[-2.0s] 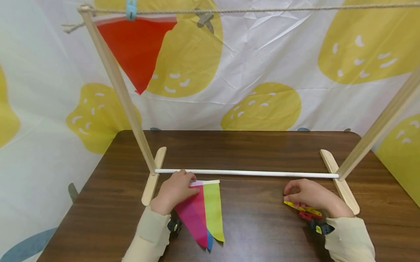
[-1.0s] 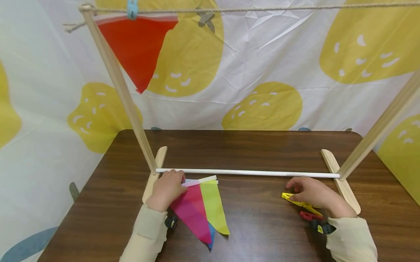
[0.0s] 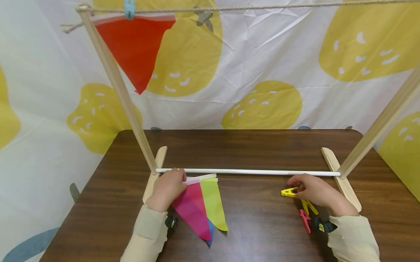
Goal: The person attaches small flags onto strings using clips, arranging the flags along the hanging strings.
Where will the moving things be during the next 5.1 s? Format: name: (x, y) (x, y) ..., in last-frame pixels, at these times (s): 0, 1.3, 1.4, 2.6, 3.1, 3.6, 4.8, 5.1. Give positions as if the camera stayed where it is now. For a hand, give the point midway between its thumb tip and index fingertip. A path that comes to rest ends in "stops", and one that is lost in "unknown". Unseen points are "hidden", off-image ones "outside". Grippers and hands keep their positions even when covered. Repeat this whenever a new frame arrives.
pink triangular flag: (194, 205) (195, 198) (197, 197) (201, 199) (200, 198) (200, 198) (197, 201) (197, 201)
yellow clip: (289, 192) (287, 189) (287, 188) (286, 185) stops
left hand: (188, 180) (190, 175) (191, 175) (193, 181) (185, 184) (181, 187) (182, 181) (184, 181)

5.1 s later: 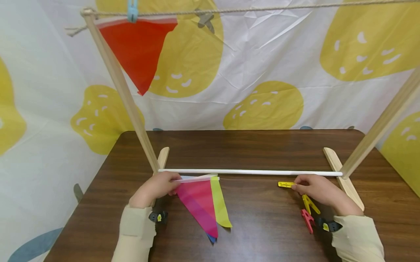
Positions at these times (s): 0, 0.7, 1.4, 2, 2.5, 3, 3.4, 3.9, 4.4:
pink triangular flag: (199, 202) (198, 202) (193, 203) (192, 204) (192, 204) (192, 204) (191, 201) (192, 190) (186, 189)
yellow clip: (287, 185) (287, 186) (286, 186) (285, 186) (286, 187) (285, 187) (286, 186) (286, 176) (286, 174)
left hand: (186, 181) (184, 176) (183, 176) (183, 177) (184, 177) (183, 177) (183, 174) (178, 170) (178, 165)
right hand: (291, 184) (291, 185) (290, 185) (290, 184) (290, 184) (289, 185) (290, 184) (290, 175) (290, 174)

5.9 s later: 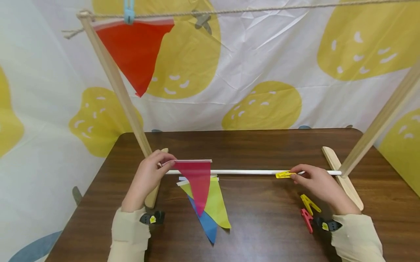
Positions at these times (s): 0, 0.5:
pink triangular flag: (198, 180) (204, 174)

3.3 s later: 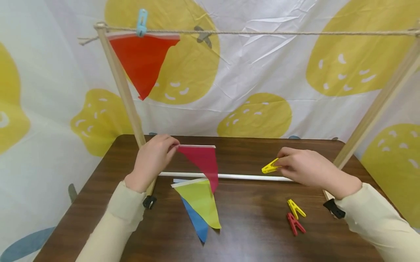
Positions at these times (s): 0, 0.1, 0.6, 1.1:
pink triangular flag: (204, 160) (204, 158) (205, 149) (212, 139)
yellow clip: (270, 167) (269, 166) (271, 154) (275, 144)
left hand: (183, 146) (183, 143) (186, 129) (188, 119)
right hand: (276, 168) (276, 168) (277, 156) (280, 146)

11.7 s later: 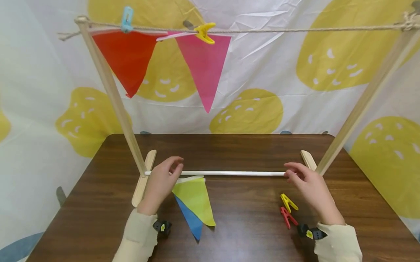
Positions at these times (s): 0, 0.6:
right hand: (284, 166) (283, 175)

